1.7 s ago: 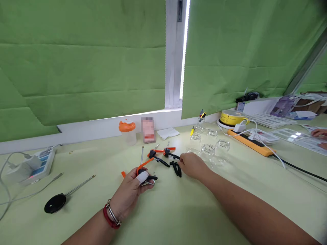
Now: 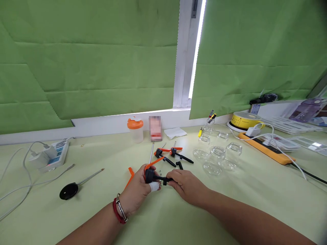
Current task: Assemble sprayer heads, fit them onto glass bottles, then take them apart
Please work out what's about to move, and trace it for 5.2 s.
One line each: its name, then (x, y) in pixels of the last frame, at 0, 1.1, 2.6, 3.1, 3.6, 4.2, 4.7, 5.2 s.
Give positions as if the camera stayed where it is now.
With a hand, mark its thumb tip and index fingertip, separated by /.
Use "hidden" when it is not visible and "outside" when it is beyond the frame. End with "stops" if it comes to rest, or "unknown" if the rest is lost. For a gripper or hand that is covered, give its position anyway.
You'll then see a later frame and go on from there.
black sprayer head with orange lever: (150, 176) (150, 177) (153, 169) (153, 170) (154, 169) (154, 169) (153, 169) (151, 180)
black plastic handle: (167, 180) (166, 183) (168, 191) (168, 192) (170, 193) (169, 193) (171, 191) (175, 188)
left hand: (161, 185)/(157, 172) (161, 184)/(157, 173) (154, 177)/(154, 160) (155, 179)/(155, 161) (156, 179)/(156, 161) (156, 179)/(155, 159) (157, 179)/(154, 160) (155, 182)/(161, 170)
right hand: (171, 182)/(167, 182) (170, 185)/(162, 183) (166, 183)/(163, 179) (165, 185)/(164, 181) (166, 185)/(164, 183) (165, 186)/(165, 183) (167, 183)/(166, 182) (173, 183)/(170, 179)

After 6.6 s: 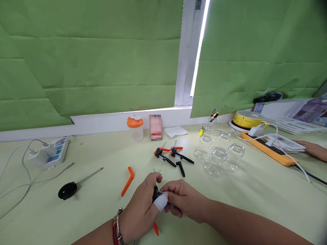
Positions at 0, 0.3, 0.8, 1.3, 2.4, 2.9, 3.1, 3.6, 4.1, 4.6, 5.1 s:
black sprayer head with orange lever: (156, 193) (156, 192) (159, 175) (159, 178) (151, 182) (154, 196) (155, 195) (155, 195) (155, 197) stops
black plastic handle: (171, 203) (171, 204) (165, 192) (167, 203) hidden hidden hidden hidden hidden hidden hidden
left hand: (163, 194)/(164, 182) (163, 197)/(162, 174) (172, 210)/(159, 167) (170, 211)/(162, 171) (158, 196)/(160, 183) (155, 182)/(161, 191) (155, 180)/(162, 190) (156, 181)/(161, 191) (159, 184)/(161, 194) (161, 189)/(161, 200) (160, 189)/(161, 200)
right hand: (163, 193)/(162, 202) (160, 193)/(165, 203) (161, 179)/(162, 188) (158, 184)/(162, 190) (165, 171)/(161, 172) (168, 176)/(165, 181) (168, 176)/(167, 182) (164, 182)/(161, 180) (161, 192)/(160, 188) (160, 199)/(160, 194) (160, 199)/(161, 193)

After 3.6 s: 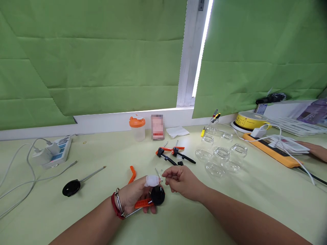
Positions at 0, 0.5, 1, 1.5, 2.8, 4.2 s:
left hand: (158, 181)/(164, 191) (161, 184)/(163, 194) (164, 188)/(163, 199) (163, 189)/(163, 200) (162, 186)/(163, 198) (163, 185)/(163, 199)
right hand: (166, 182)/(164, 180) (164, 192)/(162, 188) (162, 199)/(162, 194) (162, 199)/(163, 193) (161, 201)/(164, 194) (161, 202)/(163, 192)

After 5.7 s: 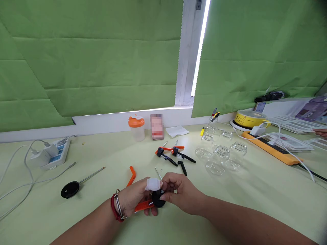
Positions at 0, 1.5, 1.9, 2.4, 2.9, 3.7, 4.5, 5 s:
right hand: (162, 200)/(169, 193) (161, 201)/(164, 193) (161, 199)/(165, 192) (164, 197)/(165, 193) (164, 196)/(164, 194) stops

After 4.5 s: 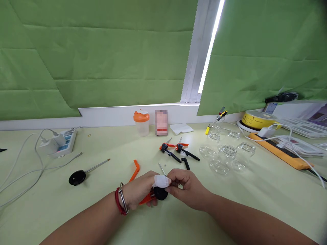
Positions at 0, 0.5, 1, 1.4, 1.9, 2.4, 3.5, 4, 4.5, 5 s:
black sprayer head with orange lever: (160, 193) (160, 192) (160, 181) (161, 180) (162, 179) (162, 181) (162, 171) stops
left hand: (168, 183)/(165, 194) (167, 182)/(164, 193) (171, 191)/(167, 190) unknown
right hand: (168, 190)/(167, 189) (167, 189)/(166, 189) (169, 186)/(169, 186) (170, 182)/(168, 182) (171, 182)/(167, 187) (173, 184)/(166, 191) (167, 180)/(169, 184) (167, 180)/(168, 184) (167, 181)/(169, 184) (166, 184)/(168, 190)

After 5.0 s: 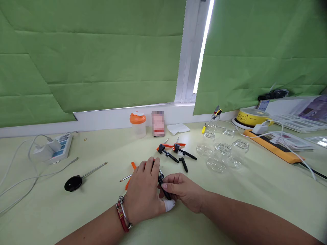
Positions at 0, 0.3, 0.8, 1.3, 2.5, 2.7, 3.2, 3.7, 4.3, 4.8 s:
black sprayer head with orange lever: (159, 171) (155, 164) (157, 160) (147, 152) stops
black plastic handle: (165, 190) (165, 187) (164, 177) (159, 156) stops
black sprayer head with metal tube: (74, 183) (74, 183) (74, 183) (74, 183) (66, 185) (66, 188) (133, 182) (111, 191) (132, 178) (143, 171)
orange plastic lever: (133, 167) (133, 167) (133, 167) (133, 167) (133, 167) (127, 180) (145, 208) (164, 209) (175, 191) (183, 165)
left hand: (169, 195)/(163, 159) (168, 194)/(164, 158) (164, 182)/(154, 148) (126, 155)/(126, 156) (106, 164)/(107, 164) (105, 169)/(106, 169) (134, 178)/(136, 180) (119, 191)/(119, 181) (134, 188)/(134, 181) (149, 173)/(144, 172)
right hand: (163, 185)/(165, 191) (163, 184)/(164, 189) (164, 179)/(164, 183) (162, 158)/(161, 156) (154, 168)/(143, 160) (141, 188)/(127, 179) (155, 216)/(153, 213) (166, 218)/(170, 210) (177, 195)/(177, 194) (177, 169)/(173, 167)

